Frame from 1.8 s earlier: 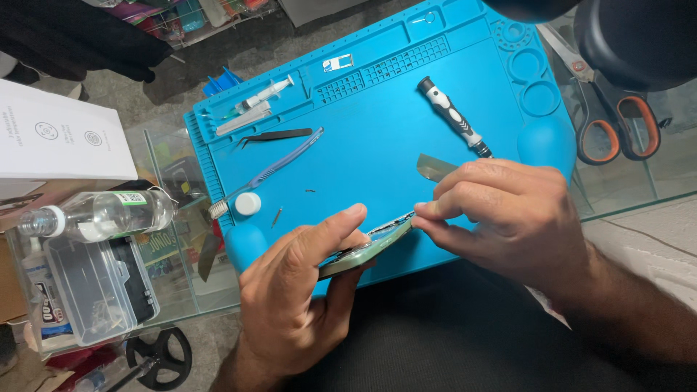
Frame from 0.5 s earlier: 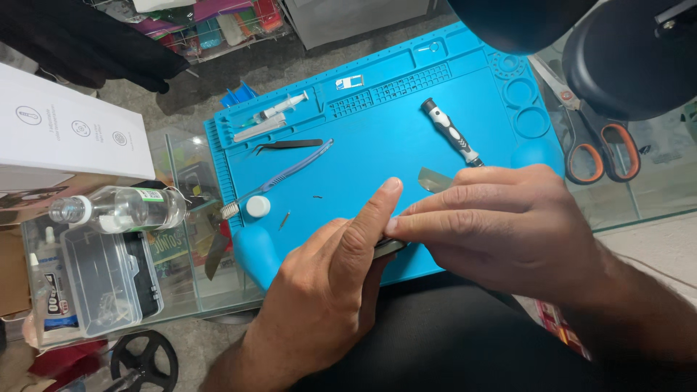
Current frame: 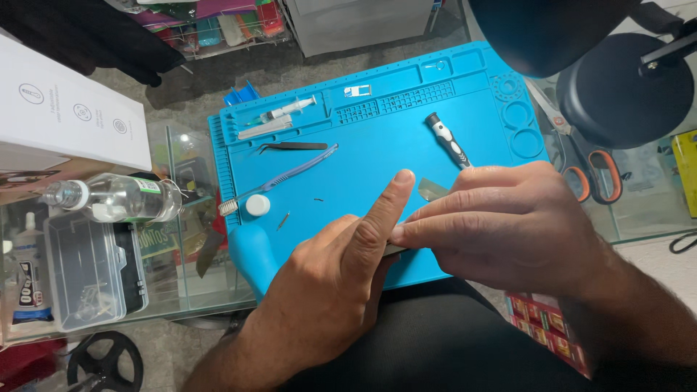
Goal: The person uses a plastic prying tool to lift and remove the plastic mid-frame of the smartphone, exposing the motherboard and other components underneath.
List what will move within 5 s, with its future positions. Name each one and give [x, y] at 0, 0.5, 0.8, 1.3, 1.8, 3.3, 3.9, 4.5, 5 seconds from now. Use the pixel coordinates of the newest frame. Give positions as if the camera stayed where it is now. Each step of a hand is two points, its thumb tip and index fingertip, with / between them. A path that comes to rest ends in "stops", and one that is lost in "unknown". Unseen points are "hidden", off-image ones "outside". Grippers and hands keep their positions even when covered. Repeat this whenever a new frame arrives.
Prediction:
green smartphone with cracked screen: [392, 248] [403, 247] [413, 239] [426, 239] [447, 229] [369, 236] [370, 242] [342, 227] [359, 250]
left hand: [403, 250]/[404, 189] [402, 249]/[413, 188] [403, 245]/[414, 183] [411, 243]/[434, 179] [407, 238]/[454, 172] [350, 245]/[336, 203] [338, 247]/[300, 198] [333, 214]/[329, 188] [370, 253]/[341, 176]
right hand: [422, 228]/[402, 241] [429, 225]/[404, 236] [431, 220]/[410, 226] [446, 220]/[430, 224] [472, 213]/[439, 220] [446, 260]/[439, 193] [410, 258]/[415, 241] [390, 269]/[394, 262] [392, 296]/[401, 296]

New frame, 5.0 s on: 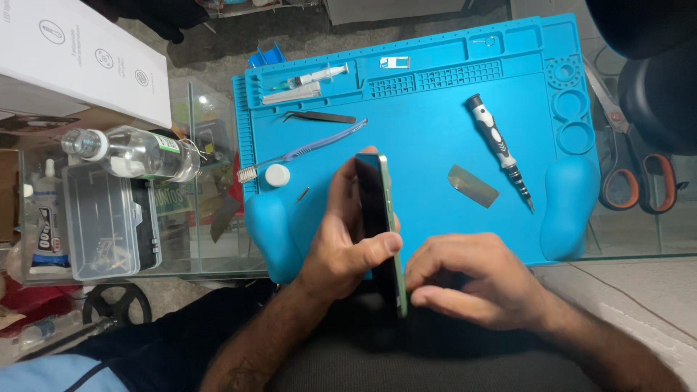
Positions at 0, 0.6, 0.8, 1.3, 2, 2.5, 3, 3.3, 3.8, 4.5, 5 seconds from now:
green smartphone with cracked screen: [383, 233] [400, 237] [398, 223] [402, 220] [405, 219] [408, 218] [409, 219] [409, 222] [410, 224] [416, 232] [413, 235]
left hand: [396, 238]/[371, 153] [421, 245]/[401, 156] [426, 231]/[397, 142] [421, 219]/[393, 142] [433, 256]/[385, 140] [430, 246]/[392, 142] [435, 252]/[397, 145] [435, 250]/[397, 147] [435, 252]/[395, 150] [433, 259]/[405, 156] [433, 263]/[406, 155]
right hand: [414, 285]/[423, 286] [452, 221]/[467, 232] [450, 203]/[460, 212] [451, 217]/[453, 224] [442, 233]/[454, 240] [450, 220]/[459, 227] [461, 198]/[468, 209] [455, 197]/[464, 207] [458, 185]/[468, 196] [464, 197]/[464, 210] [467, 196]/[465, 203]

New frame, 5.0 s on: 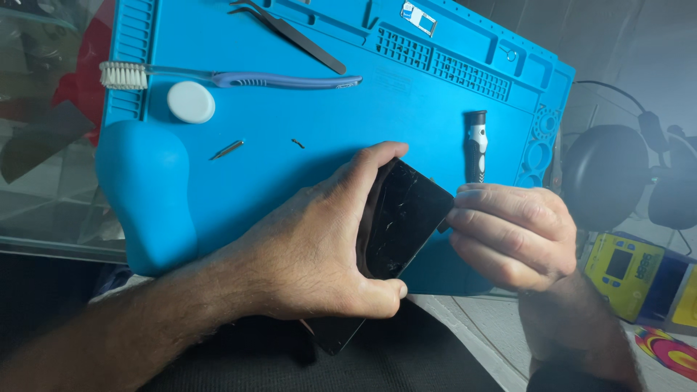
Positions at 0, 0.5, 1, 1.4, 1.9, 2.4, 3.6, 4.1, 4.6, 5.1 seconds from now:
green smartphone with cracked screen: [381, 250] [381, 251] [380, 254] [378, 258] [374, 263] [390, 284] [386, 248] [385, 249] [388, 250] [388, 239]
left hand: [404, 296]/[400, 145] [404, 299]/[401, 146] [400, 301]/[403, 153] [399, 304]/[405, 155] [383, 319]/[418, 173] [370, 339]/[427, 205] [414, 279]/[410, 140] [410, 286]/[400, 144] [410, 286]/[407, 148] [415, 276]/[392, 133]
right hand: [461, 226]/[453, 233] [470, 219]/[465, 232] [473, 218]/[470, 227] [473, 215]/[469, 228] [474, 230]/[477, 246] [469, 255]/[469, 261] [481, 238]/[473, 232] [471, 221]/[471, 218] [450, 221]/[445, 216] [458, 254]/[465, 260]

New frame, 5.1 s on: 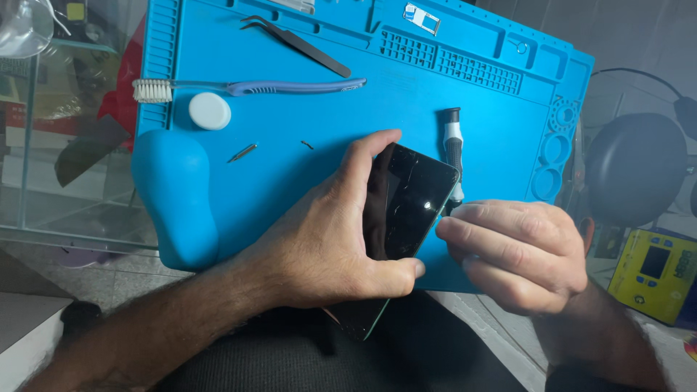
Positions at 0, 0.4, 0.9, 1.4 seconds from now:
right hand: [462, 252]/[470, 258] [452, 260]/[453, 263] [456, 248]/[452, 251] [455, 223]/[456, 232]

